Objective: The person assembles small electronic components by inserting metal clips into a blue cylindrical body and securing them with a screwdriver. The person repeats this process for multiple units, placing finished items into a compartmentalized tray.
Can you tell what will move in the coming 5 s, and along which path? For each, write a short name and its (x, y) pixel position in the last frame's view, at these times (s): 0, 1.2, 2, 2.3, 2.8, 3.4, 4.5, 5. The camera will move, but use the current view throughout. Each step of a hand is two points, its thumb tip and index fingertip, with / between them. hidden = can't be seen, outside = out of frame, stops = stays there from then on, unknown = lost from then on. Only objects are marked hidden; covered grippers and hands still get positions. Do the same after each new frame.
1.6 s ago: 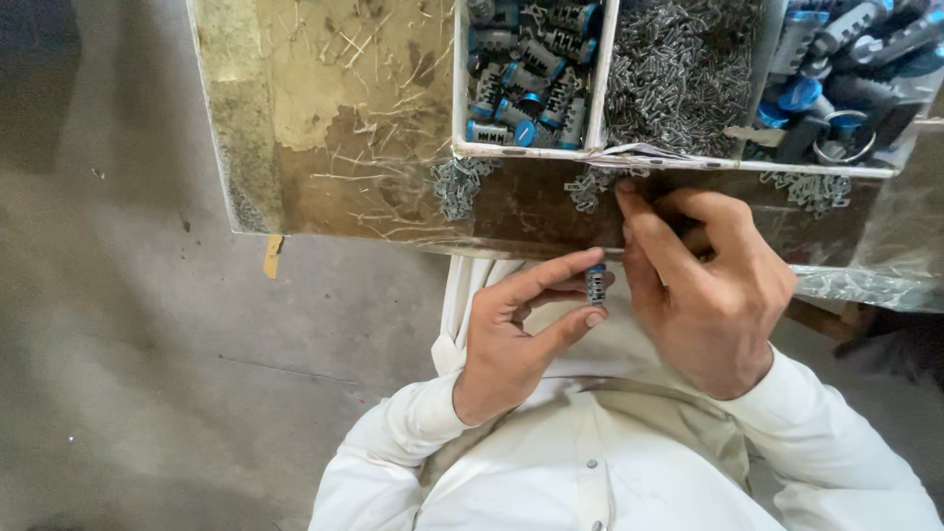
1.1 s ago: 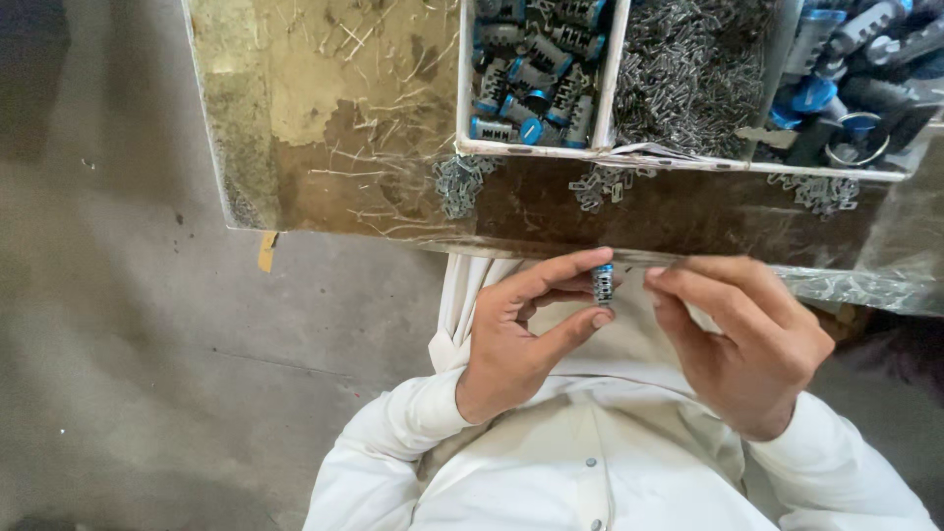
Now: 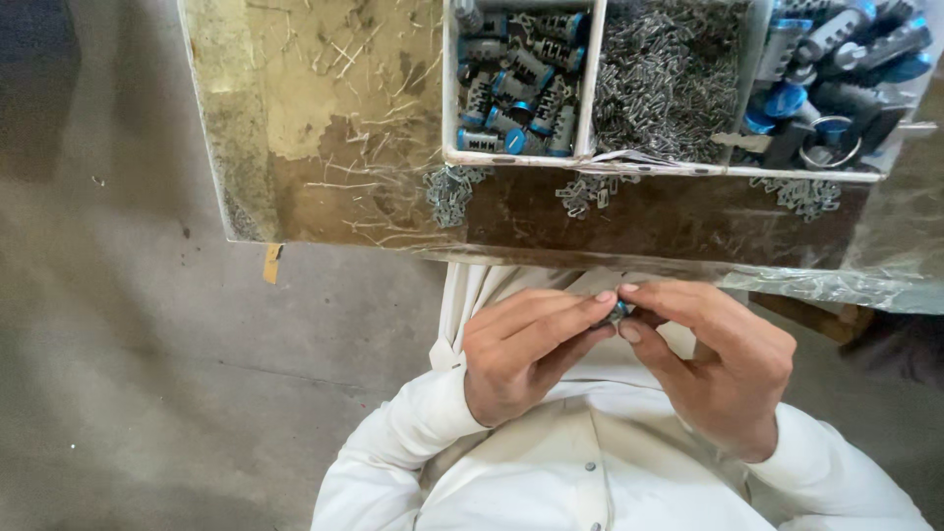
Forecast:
grey lock cylinder with blue cap: (618, 310) (615, 320) (606, 321) (611, 321) (578, 428) hidden hidden hidden
black-headed keys on a ring: (811, 139) (692, 306) (661, 331) (640, 328) (600, 403) hidden hidden hidden
left hand: (606, 335)/(607, 294) (605, 339)/(613, 307) (591, 319)/(601, 304) (593, 317)/(605, 304) (525, 259)/(505, 219) (515, 65)/(503, 63) (602, 152)/(628, 63) (646, 94)/outside
right hand: (632, 309)/(644, 278) (679, 303)/(695, 277) (651, 323)/(671, 307) (634, 326)/(643, 311) (587, 412)/(567, 389) (699, 282)/(690, 257) (691, 148)/(729, 76) (696, 130)/(721, 90)

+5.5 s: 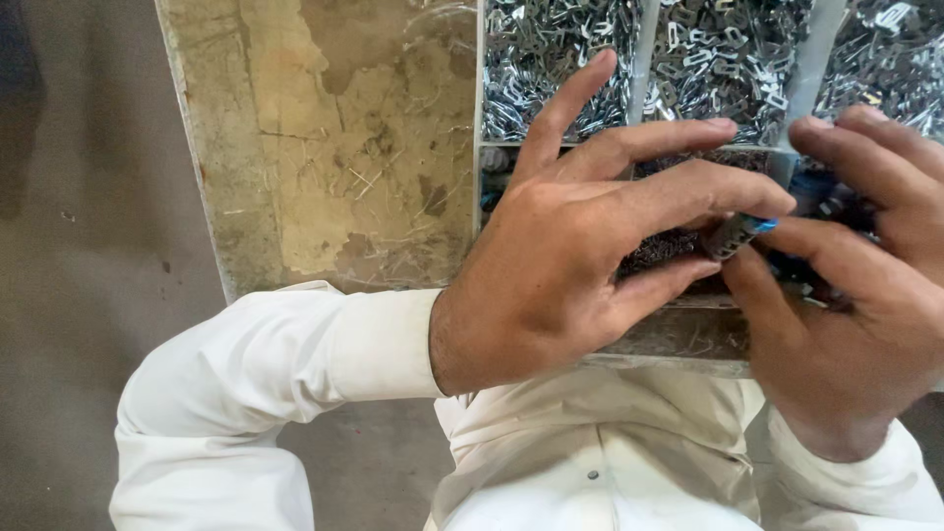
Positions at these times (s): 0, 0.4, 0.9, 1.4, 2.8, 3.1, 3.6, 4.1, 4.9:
grey lock cylinder with blue cap: (736, 235) (737, 224) (744, 233) (739, 240) (744, 246) (742, 251) (746, 263) (736, 262) (731, 241)
left hand: (716, 279)/(777, 207) (708, 271)/(775, 198) (724, 276)/(789, 205) (709, 286)/(775, 217) (719, 292)/(783, 207) (724, 295)/(780, 209) (717, 300)/(780, 227) (722, 306)/(778, 227) (719, 275)/(776, 199)
right hand: (739, 251)/(765, 234) (744, 258)/(768, 245) (733, 260)/(773, 246) (766, 258)/(787, 251) (775, 258)/(790, 258) (760, 265)/(784, 260) (771, 270)/(793, 267) (772, 271)/(795, 266) (727, 268)/(758, 248)

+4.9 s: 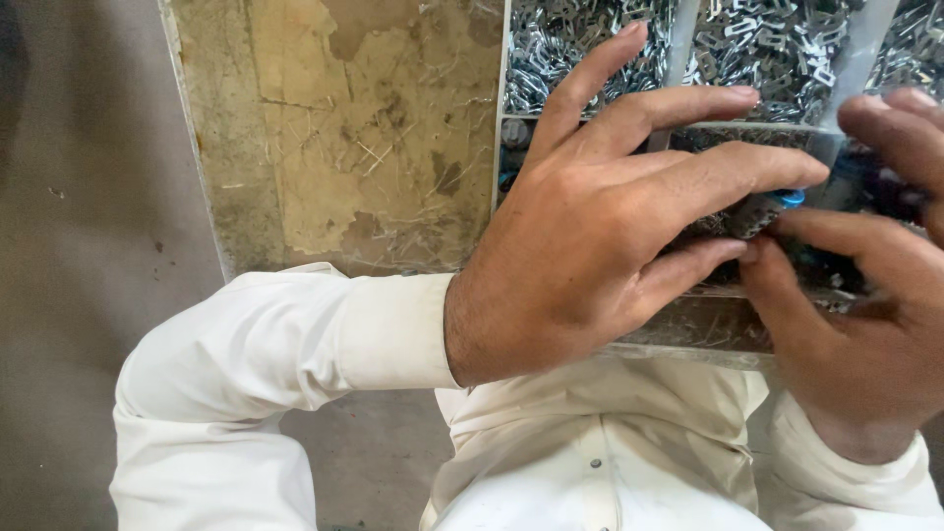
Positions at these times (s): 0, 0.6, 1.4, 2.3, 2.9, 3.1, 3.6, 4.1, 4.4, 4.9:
grey lock cylinder with blue cap: (761, 212) (764, 229) (761, 229) (761, 227) (765, 213) (771, 224) (743, 517) (684, 452) (676, 438) (658, 405)
black-headed keys on a ring: hidden hidden hidden hidden hidden hidden hidden hidden outside (873, 247)
left hand: (744, 250)/(817, 165) (739, 270)/(803, 186) (747, 279)/(802, 183) (743, 274)/(803, 181) (738, 254)/(813, 171) (736, 259)/(812, 179) outside/(758, 484) (679, 486)/(691, 430) (672, 471)/(685, 415) (655, 437)/(665, 379)
right hand: (744, 246)/(780, 224) (797, 244)/(815, 252) (780, 253)/(806, 250) (784, 242)/(815, 246) (775, 242)/(808, 248) (770, 231)/(798, 228) unknown

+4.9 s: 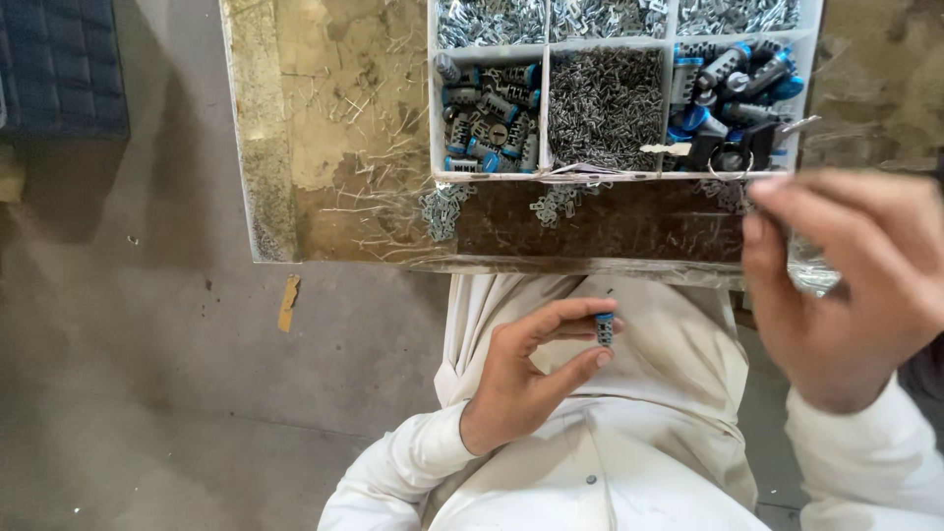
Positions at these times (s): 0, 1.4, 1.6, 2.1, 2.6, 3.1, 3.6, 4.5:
grey lock cylinder with blue cap: (605, 329) (610, 303) (609, 307) (607, 314) (610, 309) (606, 304) (605, 309) (558, 299)
small flat metal clip: hidden (663, 232) (663, 232) (663, 232) (641, 267) (621, 300) (622, 310) hidden
left hand: (606, 358)/(608, 305) (613, 333)/(606, 279) (611, 337)/(607, 282) (608, 344)/(612, 285) (611, 341)/(611, 285) (610, 335)/(604, 279) (607, 340)/(605, 283) (564, 328)/(555, 272)
right hand: (760, 233)/(756, 203) (641, 305)/(651, 287) (635, 310)/(647, 294) (629, 315)/(630, 297) (660, 280)/(669, 251) (631, 302)/(639, 285) (635, 311)/(647, 297) (606, 266)/(592, 236)

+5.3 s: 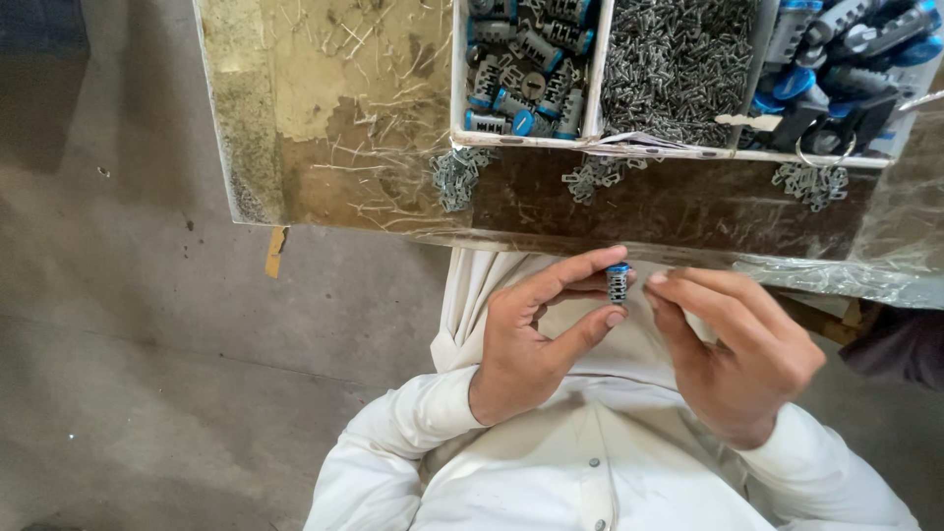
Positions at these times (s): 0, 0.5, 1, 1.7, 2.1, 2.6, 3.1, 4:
grey lock cylinder with blue cap: (617, 285) (618, 288) (539, 265) (540, 271) (585, 287) (599, 289) (618, 292) (626, 300)
left hand: (618, 319)/(615, 253) (616, 322)/(620, 253) (546, 299)/(534, 233) (550, 303)/(532, 238) (589, 321)/(583, 255) (604, 323)/(601, 258) (621, 327)/(620, 264) (624, 333)/(627, 267)
right hand: (651, 290)/(666, 274) (633, 299)/(647, 283) (577, 254)/(559, 216) (579, 281)/(578, 259) (615, 297)/(621, 279) (724, 273)/(722, 241) (752, 264)/(769, 231) (654, 316)/(669, 302)

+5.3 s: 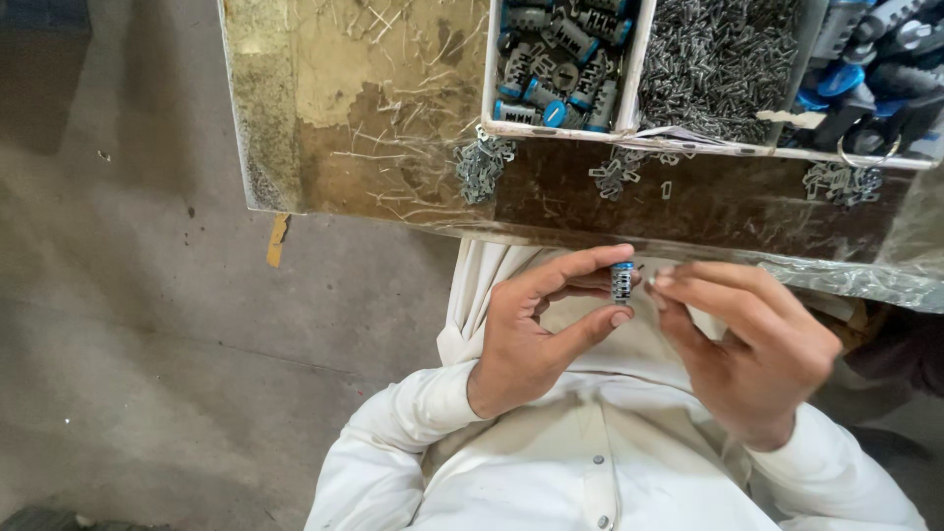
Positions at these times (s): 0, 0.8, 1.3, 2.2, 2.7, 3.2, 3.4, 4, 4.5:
grey lock cylinder with blue cap: (622, 282) (629, 286) (647, 295) (621, 301) (625, 308) hidden hidden hidden hidden
black-headed keys on a ring: (866, 128) (866, 128) (866, 128) (716, 288) (674, 306) hidden hidden hidden hidden
grey lock cylinder with blue cap: hidden hidden hidden hidden hidden hidden hidden outside (705, 255)
left hand: (622, 320)/(619, 252) (629, 323)/(630, 254) (626, 326)/(634, 279) (615, 323)/(616, 292) (626, 331)/(626, 272) (569, 18)/outside outside (610, 0)/outside (681, 310)/(707, 221)
right hand: (664, 292)/(677, 276) (650, 303)/(657, 281) (653, 299)/(669, 265) (721, 290)/(719, 261) (642, 322)/(634, 293) (818, 300)/(827, 246) (818, 309)/(820, 270) (734, 311)/(718, 287) (716, 259)/(738, 227)

